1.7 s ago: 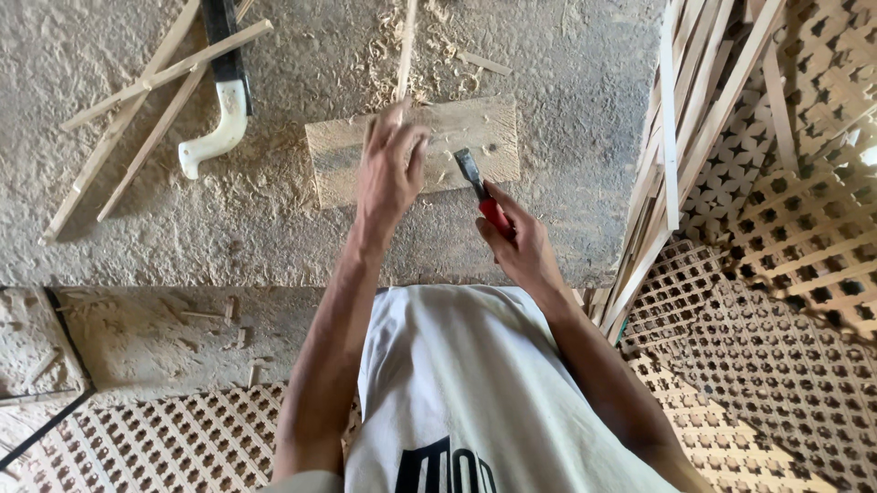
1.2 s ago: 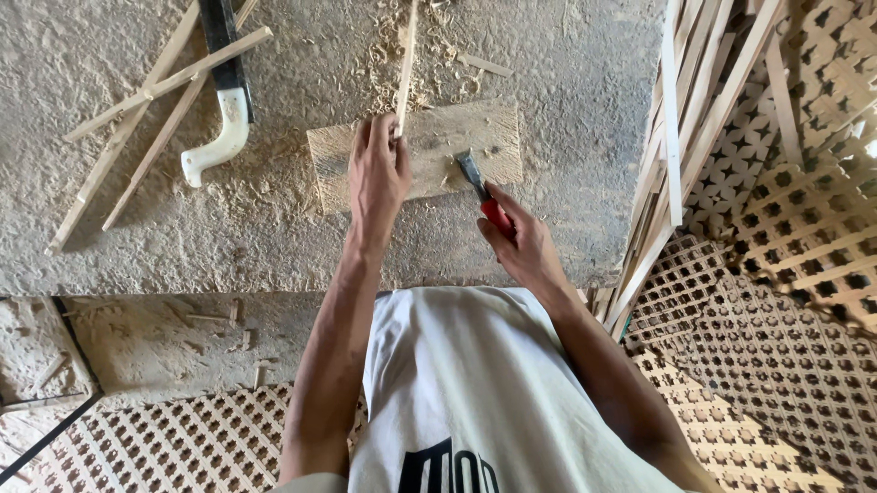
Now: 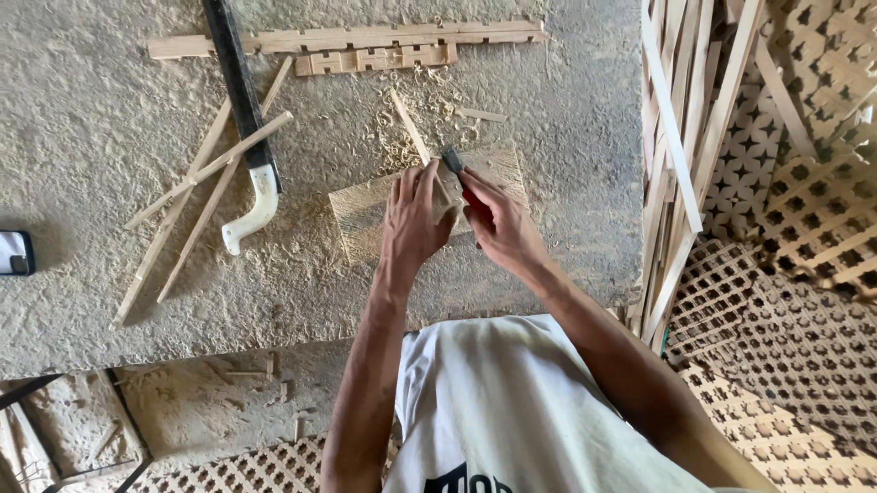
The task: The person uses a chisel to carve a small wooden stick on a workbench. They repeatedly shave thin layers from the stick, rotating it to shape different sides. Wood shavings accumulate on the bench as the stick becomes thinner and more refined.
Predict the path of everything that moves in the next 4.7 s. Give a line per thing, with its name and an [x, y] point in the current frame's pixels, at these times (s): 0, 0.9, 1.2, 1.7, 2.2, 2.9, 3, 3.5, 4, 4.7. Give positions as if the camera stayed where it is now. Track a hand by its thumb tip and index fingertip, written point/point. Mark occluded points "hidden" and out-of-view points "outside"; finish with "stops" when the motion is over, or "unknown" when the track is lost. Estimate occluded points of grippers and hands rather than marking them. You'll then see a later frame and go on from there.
small tapered wooden stick: [418, 142] [428, 138] [435, 137] [417, 144] stops
red-handled chisel: [471, 193] [459, 187] [456, 184] [450, 190] [447, 190] [441, 190] [442, 192] [441, 188] [438, 184] [439, 170]
left hand: [456, 205]/[438, 165] [438, 187]/[422, 165] [432, 184]/[434, 182] [430, 184]/[431, 192] [436, 177]/[423, 166] [426, 177]/[418, 173] [427, 178]/[422, 178] [427, 179]/[417, 169] [431, 183]/[417, 165] [427, 178]/[421, 173]
right hand: [468, 209]/[461, 174] [460, 206]/[455, 172] [458, 196]/[455, 169] [452, 204]/[450, 174] [446, 203]/[445, 178] [443, 207]/[437, 179] [445, 207]/[439, 180] [450, 207]/[442, 177] [447, 200]/[441, 173] [443, 178]/[438, 154]

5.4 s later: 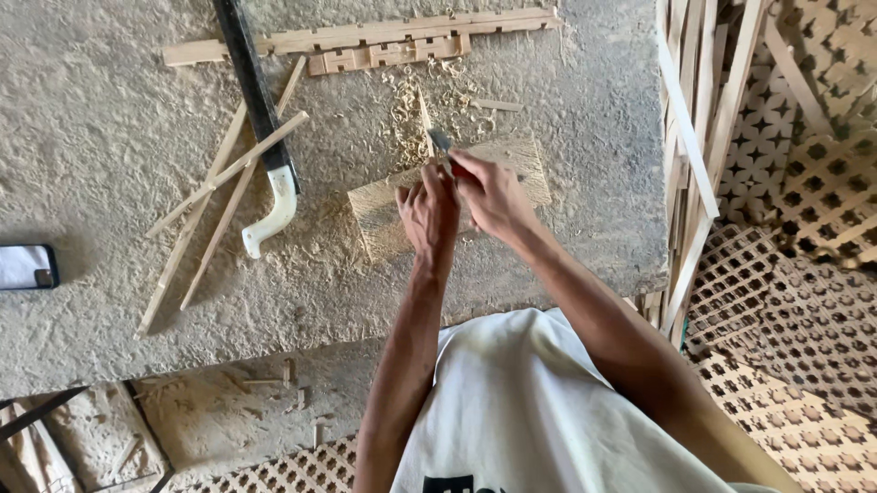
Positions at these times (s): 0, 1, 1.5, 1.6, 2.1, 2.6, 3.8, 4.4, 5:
red-handled chisel: [458, 171] [457, 170] [455, 169] [452, 166] [454, 171] [455, 166] [449, 151] stops
right hand: [464, 181]/[453, 155] [462, 184]/[451, 154] [459, 187]/[446, 157] [455, 179]/[444, 149] [465, 179]/[453, 158] [459, 178]/[447, 149] [454, 165]/[443, 139] stops

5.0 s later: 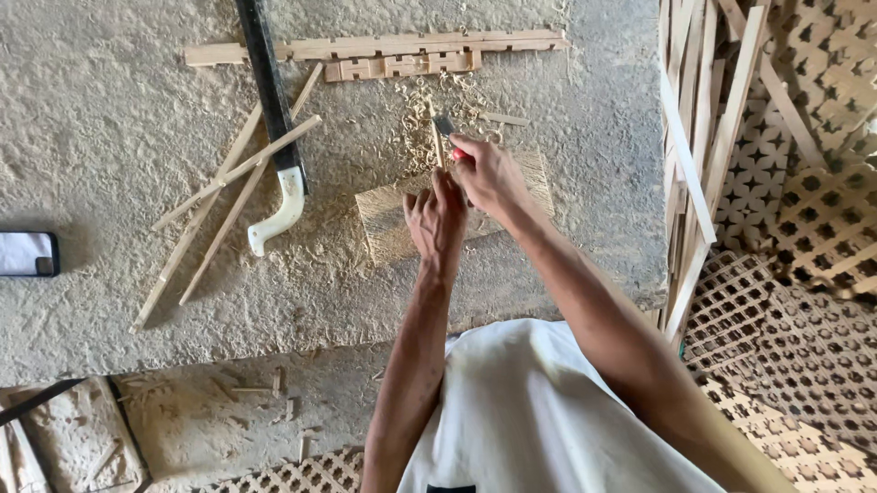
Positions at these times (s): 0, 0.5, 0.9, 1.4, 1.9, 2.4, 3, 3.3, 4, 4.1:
red-handled chisel: [459, 155] [454, 147] [448, 141] [458, 155] [453, 145] [453, 147] [454, 156] [452, 145] stops
right hand: [460, 166]/[449, 143] [457, 156]/[447, 134] [448, 150]/[442, 125] [462, 167]/[450, 143] [454, 152]/[444, 128] [457, 155]/[445, 132] [460, 168]/[448, 146] [457, 153]/[447, 129] stops

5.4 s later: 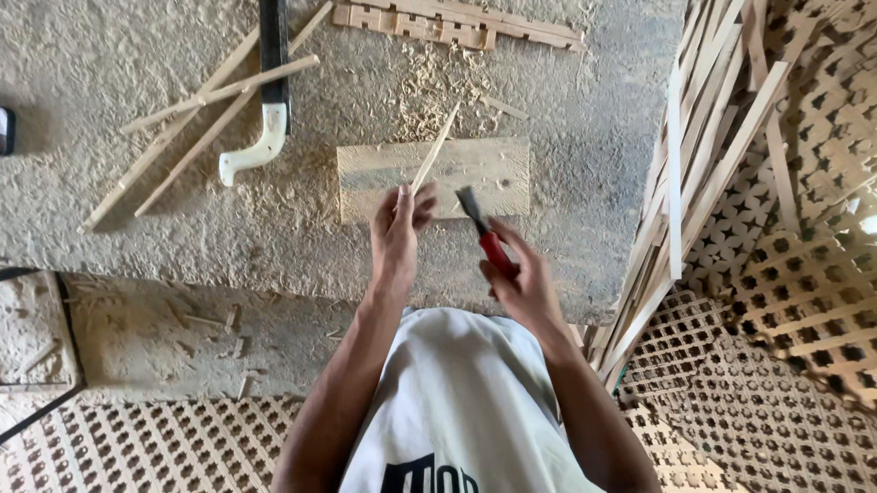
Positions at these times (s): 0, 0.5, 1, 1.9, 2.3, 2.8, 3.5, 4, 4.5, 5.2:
small tapered wooden stick: [434, 151] [454, 153] [435, 125] [451, 259] [442, 193] [442, 157] [434, 163] [435, 169] [433, 156] [437, 154]
red-handled chisel: [486, 237] [487, 238] [493, 241] [478, 222] [483, 203] [471, 227] [460, 221] [460, 231] [456, 204] [459, 192]
left hand: [403, 183]/[418, 183] [432, 193]/[430, 182] [430, 180]/[430, 162] [450, 228]/[462, 225] [440, 222]/[454, 216] [436, 186]/[451, 185] [441, 189]/[445, 199] [444, 189]/[454, 208] [444, 167]/[443, 203] [435, 170]/[444, 181]
right hand: [481, 269]/[489, 227] [485, 267]/[487, 225] [484, 275]/[482, 213] [461, 204]/[458, 209] [493, 169]/[474, 164] [458, 226]/[464, 195] [450, 220]/[454, 190] [450, 228]/[453, 200] [447, 201]/[450, 177] [451, 192]/[452, 162]

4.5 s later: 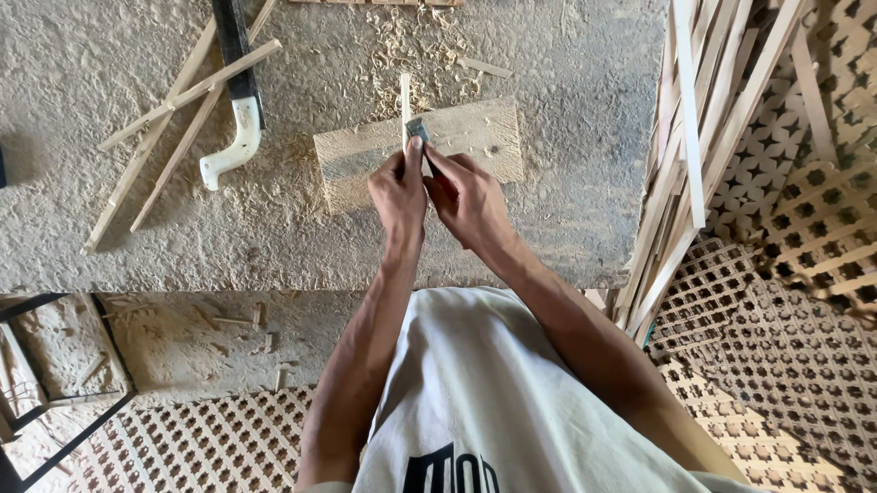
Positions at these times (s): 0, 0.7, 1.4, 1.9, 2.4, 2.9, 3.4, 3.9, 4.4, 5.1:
small tapered wooden stick: [406, 131] [413, 128] [414, 126] [412, 131] [413, 129] [422, 139] [420, 124] [411, 121] [413, 126] [421, 136]
red-handled chisel: [438, 179] [441, 167] [444, 184] [440, 178] [443, 182] [451, 158] [450, 189] [440, 182] [443, 176] [449, 183]
left hand: [419, 142]/[424, 180] [412, 146]/[425, 157] [421, 147]/[436, 160] [417, 145]/[427, 169] [420, 147]/[428, 166] [419, 155]/[438, 177] [424, 139]/[443, 159] [417, 140]/[432, 168] [424, 138]/[440, 169] [434, 146]/[450, 178]
right hand: [429, 178]/[428, 151] [432, 167]/[428, 136] [440, 183]/[437, 153] [435, 178]/[431, 147] [439, 180]/[436, 153] [446, 160]/[446, 127] [441, 186]/[442, 156] [435, 182]/[433, 152] stops

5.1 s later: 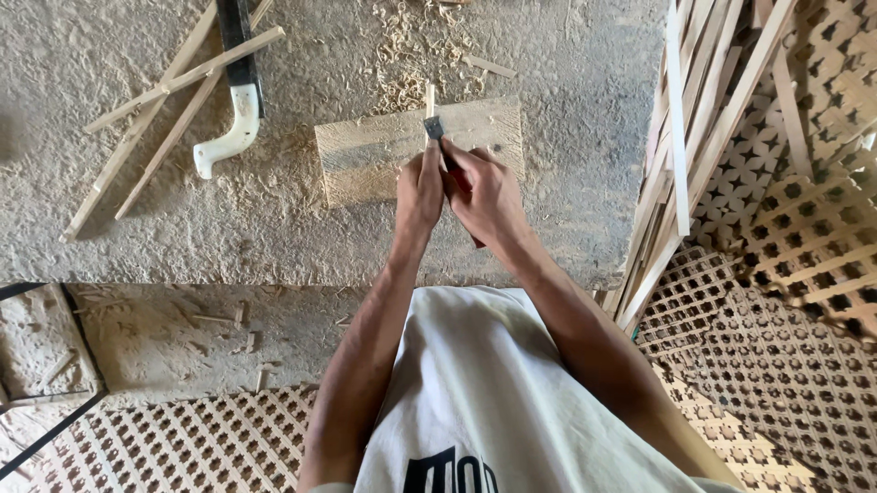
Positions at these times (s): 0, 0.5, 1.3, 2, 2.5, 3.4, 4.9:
left hand: [441, 142]/[454, 175] [429, 150]/[439, 186] [428, 144]/[450, 174] [440, 142]/[451, 166] [433, 144]/[439, 168] [438, 139]/[451, 159] [431, 145]/[433, 180]

